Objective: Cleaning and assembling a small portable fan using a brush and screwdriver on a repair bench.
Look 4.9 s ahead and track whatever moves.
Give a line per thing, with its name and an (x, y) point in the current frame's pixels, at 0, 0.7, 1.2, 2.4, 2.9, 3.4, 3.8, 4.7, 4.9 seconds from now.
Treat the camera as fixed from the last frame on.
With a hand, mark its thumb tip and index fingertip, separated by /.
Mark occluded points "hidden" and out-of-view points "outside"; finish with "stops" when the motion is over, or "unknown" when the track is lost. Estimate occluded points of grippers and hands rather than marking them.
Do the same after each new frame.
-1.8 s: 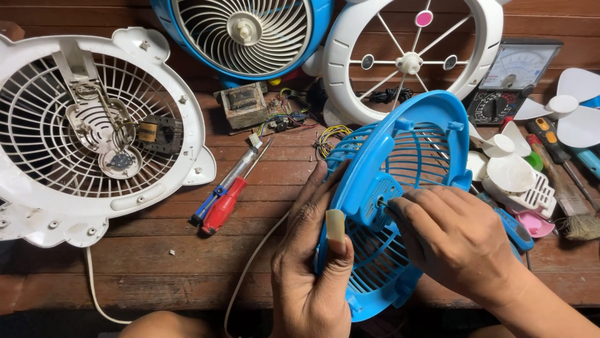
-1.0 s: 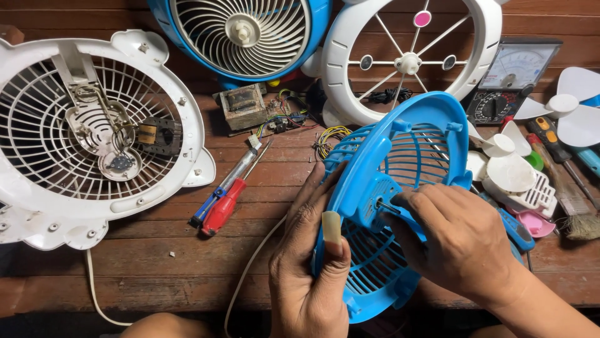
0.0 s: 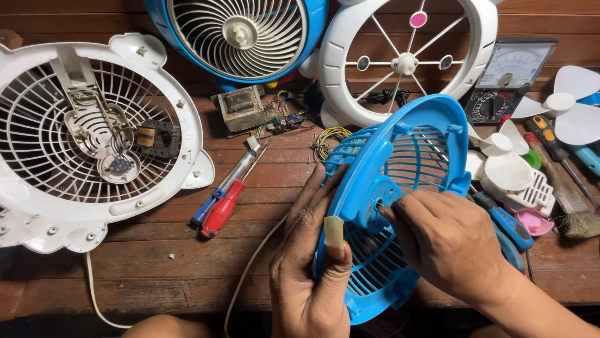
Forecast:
left hand: (342, 244)/(341, 178) (339, 244)/(338, 178) (338, 243)/(336, 180) (325, 228)/(317, 180) (322, 228)/(319, 176) (324, 231)/(320, 177) (327, 229)/(321, 177) (322, 224)/(317, 178) (325, 230)/(321, 189)
right hand: (389, 211)/(413, 228) (395, 213)/(403, 219) (393, 213)/(408, 223) (399, 214)/(399, 212) stops

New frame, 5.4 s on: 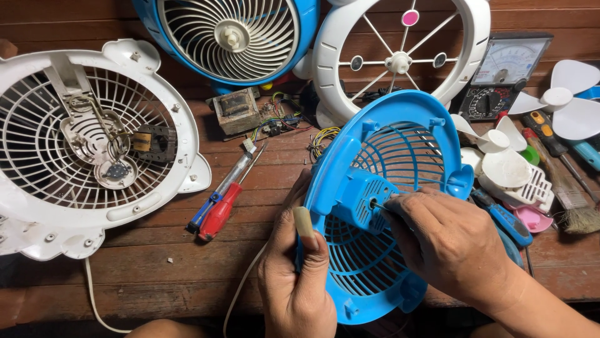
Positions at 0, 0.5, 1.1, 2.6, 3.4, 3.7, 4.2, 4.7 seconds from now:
blue plastic fan rear grille: (382, 204) (381, 203) (381, 204) (382, 205) (382, 205) (373, 206) (324, 202) (302, 204)
left hand: (312, 226)/(305, 180) (312, 228)/(307, 185) (312, 229)/(307, 181) (314, 231)/(304, 180) (316, 233)/(307, 180) (301, 233)/(306, 232) (238, 219)/(233, 219) (206, 211)/(221, 220)
right hand: (389, 213)/(391, 210) (388, 213)/(389, 209) (389, 214)/(390, 210) (389, 215)/(393, 212) (388, 214)/(393, 211) (382, 207)/(400, 222) (364, 202)/(363, 207) (385, 176)/(418, 179)

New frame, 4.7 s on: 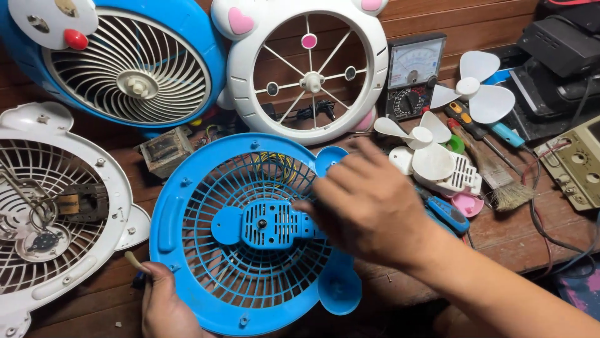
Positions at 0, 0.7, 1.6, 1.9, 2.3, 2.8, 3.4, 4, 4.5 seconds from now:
small precision screwdriver: hidden hidden (419, 193) (421, 203) (427, 208) hidden hidden hidden hidden
left hand: (148, 262)/(170, 267) (142, 259)/(162, 268) (159, 221)/(171, 208) (169, 212)/(173, 204) (180, 215)/(183, 209) (164, 223)/(165, 210) (166, 220)/(168, 206) (144, 234)/(121, 226) (258, 253)/(248, 252)
right hand: (295, 204)/(329, 199) (464, 132)/(475, 130) (409, 199)/(418, 187) (414, 210)/(419, 197) (417, 216)/(422, 200) (383, 238)/(387, 233) (376, 240)/(368, 236) (386, 215)/(389, 209) (384, 213)/(382, 210)

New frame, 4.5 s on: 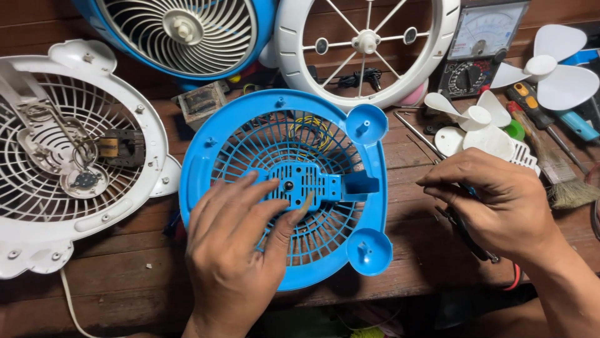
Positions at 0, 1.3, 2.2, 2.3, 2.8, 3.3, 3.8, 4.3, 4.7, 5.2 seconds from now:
blue plastic fan rear grille: (285, 188) (318, 194) (339, 195) (339, 195) (340, 195) (346, 194) (317, 200) (314, 199) (319, 198) (322, 198)
small precision screwdriver: hidden hidden hidden hidden hidden hidden hidden hidden (447, 221) (446, 233)
small metal screw: (418, 183) hidden hidden hidden (290, 198) stops
left hand: (297, 210)/(286, 208) (209, 203)/(212, 184) (237, 212)/(240, 189) (238, 212)/(240, 189) (239, 210)/(242, 189) (265, 198)/(246, 183) (260, 190)/(251, 175) (263, 184)/(255, 169) (265, 182)/(259, 167) (270, 179)/(263, 165)
right hand: (429, 190)/(427, 185) (281, 198)/(279, 175) (307, 201)/(299, 182) (308, 198)/(297, 182) (314, 188)/(307, 174) (487, 145)/(503, 131) (497, 187)/(503, 177) (462, 201)/(467, 190) (475, 201)/(478, 191) (475, 211)/(476, 200)

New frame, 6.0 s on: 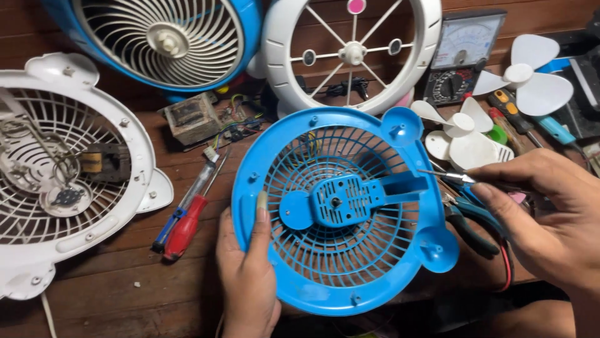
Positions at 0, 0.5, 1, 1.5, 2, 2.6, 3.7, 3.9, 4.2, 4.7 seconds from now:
blue plastic fan rear grille: (337, 208) (341, 199) (344, 199) (344, 198) (345, 200) stops
small precision screwdriver: (463, 178) (317, 207) (310, 209) (310, 209) (306, 209) hidden hidden hidden hidden hidden
left hand: (260, 210)/(257, 195) (267, 217)/(275, 199) (268, 217)/(281, 204) (270, 216)/(282, 203) (271, 216)/(283, 205) (265, 218)/(277, 197) (266, 219)/(281, 204) (264, 219)/(278, 201) stops
right hand: (476, 184)/(475, 172) (345, 206)/(318, 202) (339, 204)/(314, 205) (339, 202)/(313, 204) (320, 206)/(324, 214) (315, 217)/(319, 219) (321, 208)/(328, 210) (314, 213)/(319, 215) (319, 208)/(327, 211) (314, 207)/(322, 213)

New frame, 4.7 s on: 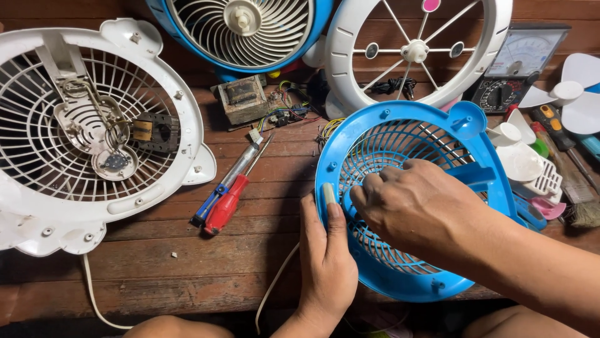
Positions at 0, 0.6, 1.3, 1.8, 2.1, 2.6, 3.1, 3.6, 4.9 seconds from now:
blue plastic fan rear grille: (412, 199) (413, 199) (416, 201) (419, 201) (415, 200) (423, 205) (410, 202) (348, 181) (350, 203)
small precision screwdriver: hidden hidden hidden hidden hidden hidden (484, 168) (503, 194) (463, 216)
left hand: (330, 204)/(336, 187) (330, 205)/(337, 188) (332, 207)/(340, 195) (328, 212)/(345, 197) (331, 215)/(340, 198) (350, 220)/(332, 198) (343, 197)/(339, 200) (279, 174)/(271, 157) (279, 190)/(271, 166)
right hand: (369, 200)/(376, 207) (370, 201)/(374, 203) (373, 217)/(377, 217) (370, 220)/(389, 219) (379, 222)/(381, 222) (380, 213)/(388, 217) (485, 175)/(501, 175) (512, 204)/(511, 198) (458, 224)/(460, 218)

